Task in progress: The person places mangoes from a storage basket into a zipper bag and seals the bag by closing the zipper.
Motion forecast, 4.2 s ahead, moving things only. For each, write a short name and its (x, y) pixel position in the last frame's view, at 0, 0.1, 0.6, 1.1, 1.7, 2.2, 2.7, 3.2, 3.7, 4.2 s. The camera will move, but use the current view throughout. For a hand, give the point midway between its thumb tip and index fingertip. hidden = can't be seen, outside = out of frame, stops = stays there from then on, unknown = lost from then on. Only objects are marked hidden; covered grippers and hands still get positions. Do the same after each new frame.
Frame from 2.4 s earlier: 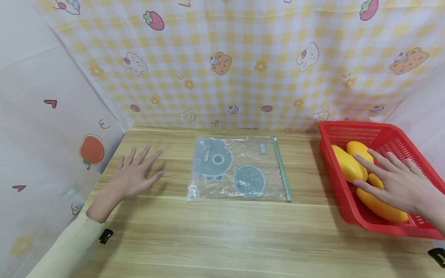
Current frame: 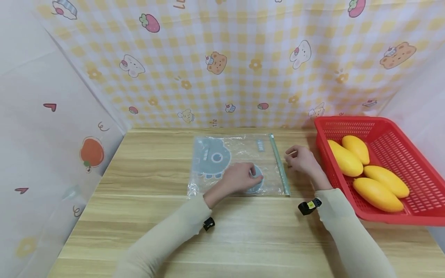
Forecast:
clear zipper bag with blue print: (238, 164) (238, 164) (238, 164) (238, 165) (238, 165) (236, 165) (234, 164) (231, 160) (222, 165) (221, 165)
left hand: (256, 178) (260, 178) (276, 175) (279, 174) (280, 177) (275, 175) (270, 173) (262, 170) (253, 177) (253, 179)
right hand: (285, 157) (284, 157) (281, 158) (281, 159) (280, 158) (279, 155) (274, 155) (271, 160) (263, 166) (263, 167)

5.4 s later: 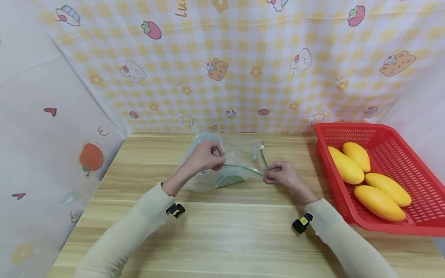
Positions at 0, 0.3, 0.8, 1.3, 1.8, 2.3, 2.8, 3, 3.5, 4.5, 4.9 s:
left hand: (221, 159) (217, 160) (215, 159) (218, 162) (218, 165) (217, 165) (216, 168) stops
right hand: (264, 174) (261, 175) (259, 178) (258, 177) (267, 167) (285, 154) (300, 160) (305, 163) (318, 164) (345, 152) (344, 153)

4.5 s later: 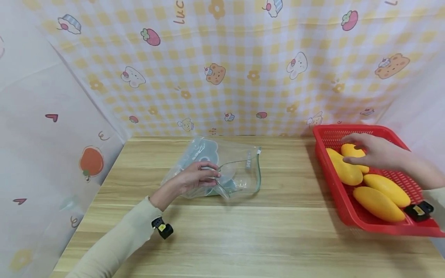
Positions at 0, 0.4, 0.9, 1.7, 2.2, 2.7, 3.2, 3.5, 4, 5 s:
yellow mango: (344, 168) (344, 168) (344, 168) (342, 168) (343, 166) (343, 164) (343, 162) (346, 158) (354, 155) (357, 154)
right hand: (342, 154) (342, 154) (331, 161) (331, 169) (332, 170) unknown

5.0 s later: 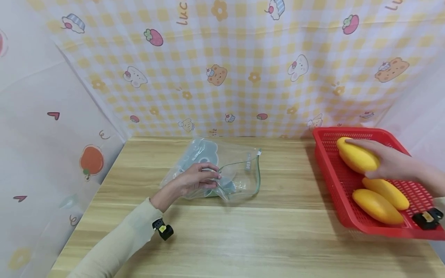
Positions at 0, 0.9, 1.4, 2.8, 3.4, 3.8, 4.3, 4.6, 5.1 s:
yellow mango: (357, 156) (353, 151) (340, 154) (303, 164) (294, 170) (286, 171) (283, 171) (281, 172) (277, 173)
right hand: (354, 159) (350, 152) (334, 151) (303, 162) (294, 166) (288, 166) (286, 166) (284, 168) (280, 169)

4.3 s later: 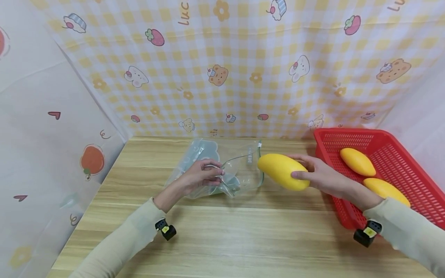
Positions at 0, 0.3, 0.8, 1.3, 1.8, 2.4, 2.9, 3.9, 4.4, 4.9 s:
yellow mango: (284, 171) (282, 172) (278, 174) (275, 173) (251, 177) stops
right hand: (287, 167) (285, 169) (280, 170) (278, 170) (266, 164) (270, 174) (274, 177) (270, 166) (260, 162) (257, 162)

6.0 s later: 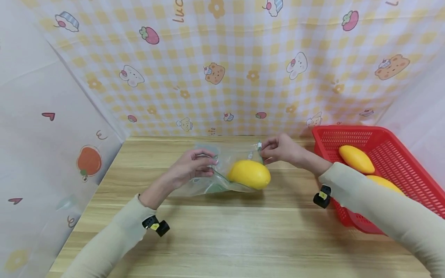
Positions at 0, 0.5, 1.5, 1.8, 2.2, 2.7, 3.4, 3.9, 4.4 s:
clear zipper bag with blue print: (219, 168) (220, 160) (225, 172) (225, 174) (224, 177) stops
yellow mango: (248, 174) (244, 163) (215, 170) (204, 172) stops
left hand: (212, 160) (202, 148) (221, 167) (222, 170) (222, 176) (220, 179) (217, 180) stops
right hand: (259, 154) (256, 140) (259, 151) (275, 146) (293, 144) (313, 149) (343, 154) (354, 152) (365, 160)

